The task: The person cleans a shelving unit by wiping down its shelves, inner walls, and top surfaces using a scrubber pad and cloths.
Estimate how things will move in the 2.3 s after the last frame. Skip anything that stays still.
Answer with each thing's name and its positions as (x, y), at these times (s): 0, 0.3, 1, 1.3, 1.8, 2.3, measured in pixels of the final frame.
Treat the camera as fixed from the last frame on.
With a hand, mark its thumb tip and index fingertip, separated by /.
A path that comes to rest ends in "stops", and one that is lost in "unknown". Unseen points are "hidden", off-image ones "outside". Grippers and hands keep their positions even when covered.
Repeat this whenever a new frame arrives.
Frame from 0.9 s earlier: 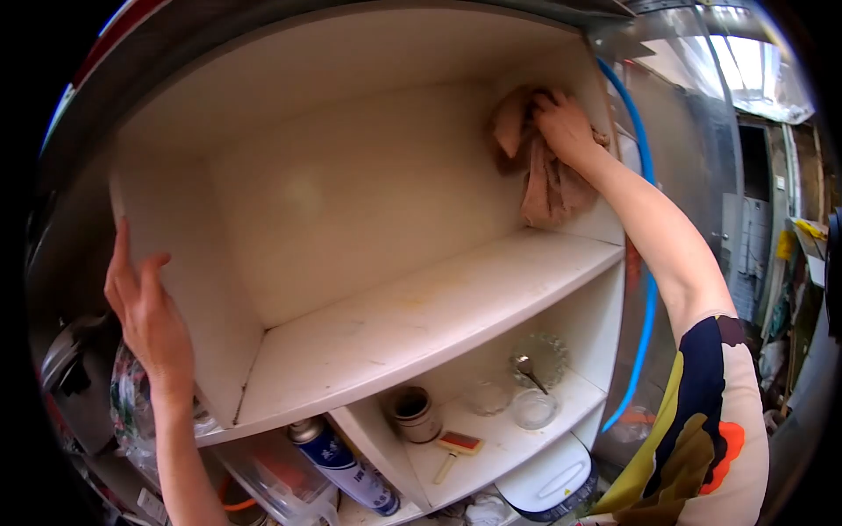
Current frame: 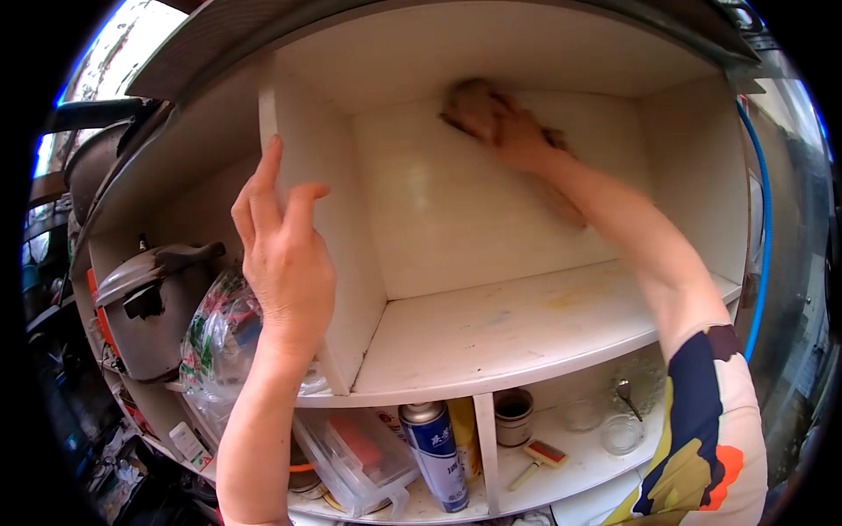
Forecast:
tan cleaning cloth: (493, 129) (478, 155) (421, 283) (423, 242) (369, 190) (390, 295)
left hand: (291, 226)/(316, 195) (292, 226)/(311, 190) (296, 227)/(315, 191) (294, 224)/(301, 176) (293, 215)/(278, 164) (282, 214)/(270, 176)
right hand: (483, 138)/(485, 117) (452, 136)/(448, 119) (435, 295)/(420, 296) (418, 227)/(393, 222) (337, 155)/(344, 115) (386, 311)/(352, 299)

